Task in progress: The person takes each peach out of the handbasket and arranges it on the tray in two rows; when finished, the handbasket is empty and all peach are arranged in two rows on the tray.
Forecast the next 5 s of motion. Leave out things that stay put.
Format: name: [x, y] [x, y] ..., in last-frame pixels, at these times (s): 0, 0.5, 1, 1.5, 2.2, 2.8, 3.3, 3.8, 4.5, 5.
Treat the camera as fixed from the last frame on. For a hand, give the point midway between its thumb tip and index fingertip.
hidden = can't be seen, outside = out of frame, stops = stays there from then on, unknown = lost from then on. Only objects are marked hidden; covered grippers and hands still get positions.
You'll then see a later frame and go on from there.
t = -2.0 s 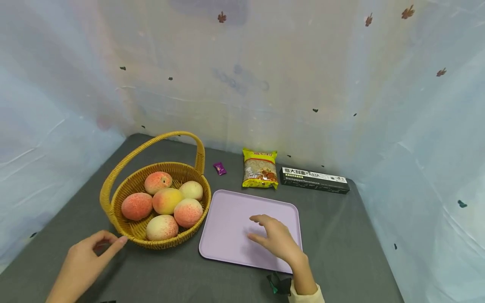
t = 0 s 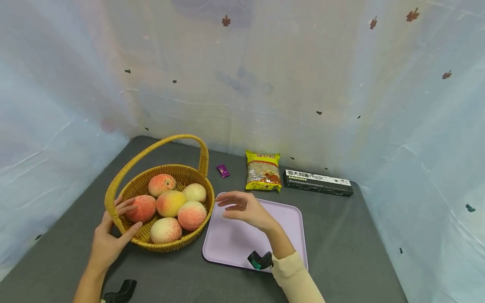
pink speckled peach: [192, 215] [192, 215] [192, 215] [192, 215] [192, 215] [191, 217] [191, 212] [200, 199] [227, 204] [235, 204]
right hand: [217, 207] [204, 210] [191, 208] [184, 213] [178, 217] [180, 220] [181, 211] [193, 196] [218, 200] [228, 200]

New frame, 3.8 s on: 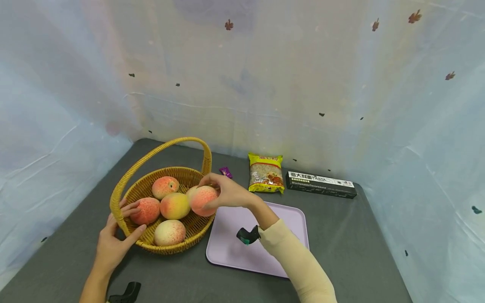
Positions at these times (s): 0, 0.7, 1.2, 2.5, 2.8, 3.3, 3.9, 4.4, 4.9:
pink speckled peach: [204, 201] [231, 206] [238, 206] [235, 204] stops
right hand: [197, 198] [221, 202] [232, 202] [227, 199] [226, 197] [225, 197] [223, 199] [224, 198] [228, 194]

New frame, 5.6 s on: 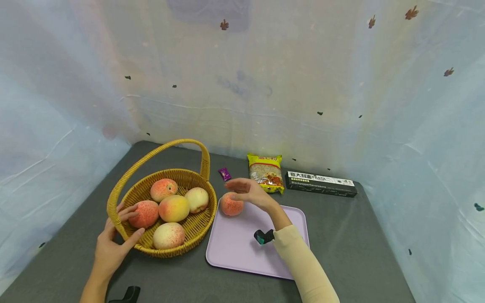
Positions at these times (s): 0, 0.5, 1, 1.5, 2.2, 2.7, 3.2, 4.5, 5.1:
right hand: [225, 191] [218, 191] [203, 192] [189, 194] [171, 201] [160, 205] [158, 208] [159, 215] [158, 214]

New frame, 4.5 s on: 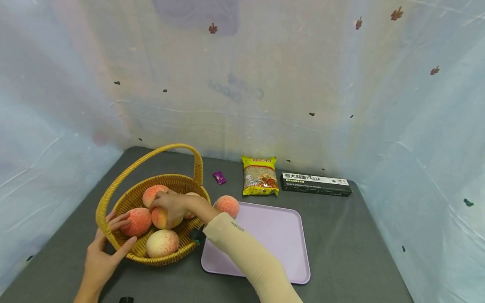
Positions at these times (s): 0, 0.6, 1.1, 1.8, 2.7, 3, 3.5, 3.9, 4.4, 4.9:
yellow peach with orange blush: [166, 215] [166, 216] [165, 215] [163, 210] [176, 203] [185, 201] [209, 194] [229, 192] [247, 196] [256, 204]
right hand: [152, 222] [151, 221] [154, 216] [154, 209] [167, 201] [178, 197] [204, 191] [224, 189] [243, 193] [251, 201]

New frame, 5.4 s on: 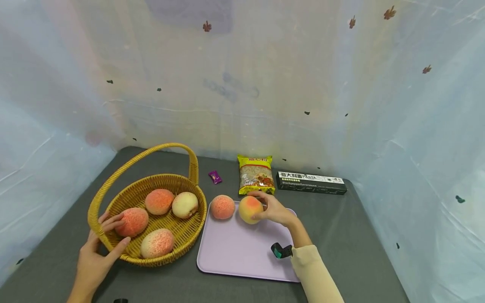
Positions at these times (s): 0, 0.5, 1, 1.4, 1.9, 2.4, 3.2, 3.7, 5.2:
right hand: [247, 206] [246, 210] [247, 210] [247, 211] [248, 212] [249, 211] [250, 209] [250, 205] [217, 193]

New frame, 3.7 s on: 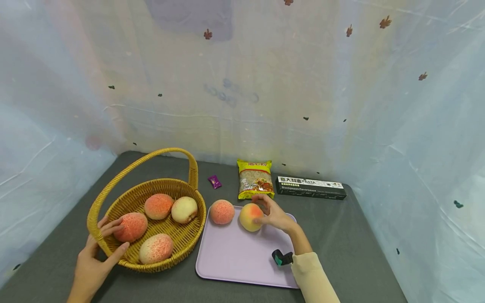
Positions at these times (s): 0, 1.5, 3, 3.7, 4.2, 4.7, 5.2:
right hand: [249, 209] [216, 197] [171, 199] [166, 202] [172, 209] [168, 212] [167, 213]

